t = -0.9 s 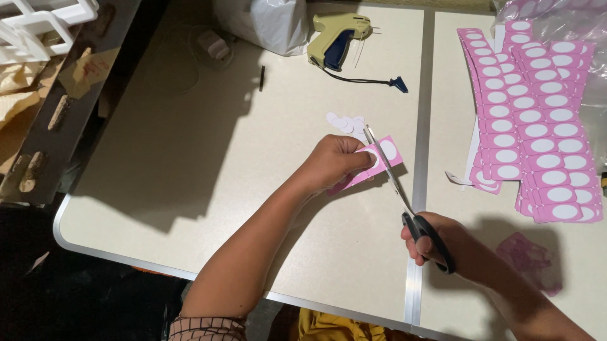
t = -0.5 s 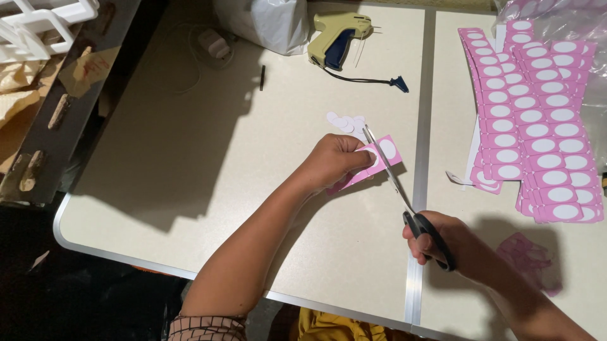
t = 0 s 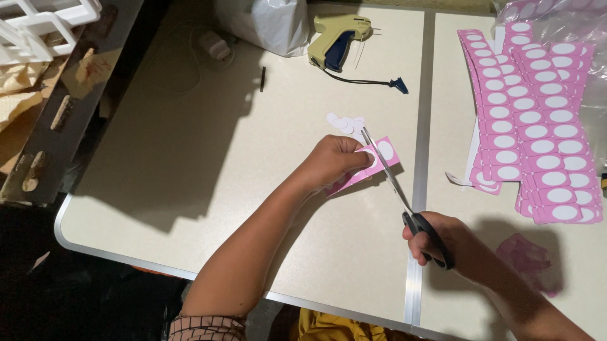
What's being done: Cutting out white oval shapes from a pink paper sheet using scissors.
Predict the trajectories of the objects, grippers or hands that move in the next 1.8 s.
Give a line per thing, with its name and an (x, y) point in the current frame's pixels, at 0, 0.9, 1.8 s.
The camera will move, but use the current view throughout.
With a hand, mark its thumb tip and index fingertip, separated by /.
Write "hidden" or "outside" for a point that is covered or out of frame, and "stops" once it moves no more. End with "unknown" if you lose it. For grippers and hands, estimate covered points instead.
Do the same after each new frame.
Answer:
black-handled scissors: (409, 210) (406, 211) (424, 184)
pink paper strip with white ovals: (364, 167) (361, 171) (323, 158)
left hand: (369, 159)/(366, 167) (367, 162)/(362, 172) (382, 163)/(382, 140)
right hand: (415, 242)/(409, 241) (409, 238)/(412, 246) (428, 195)/(416, 211)

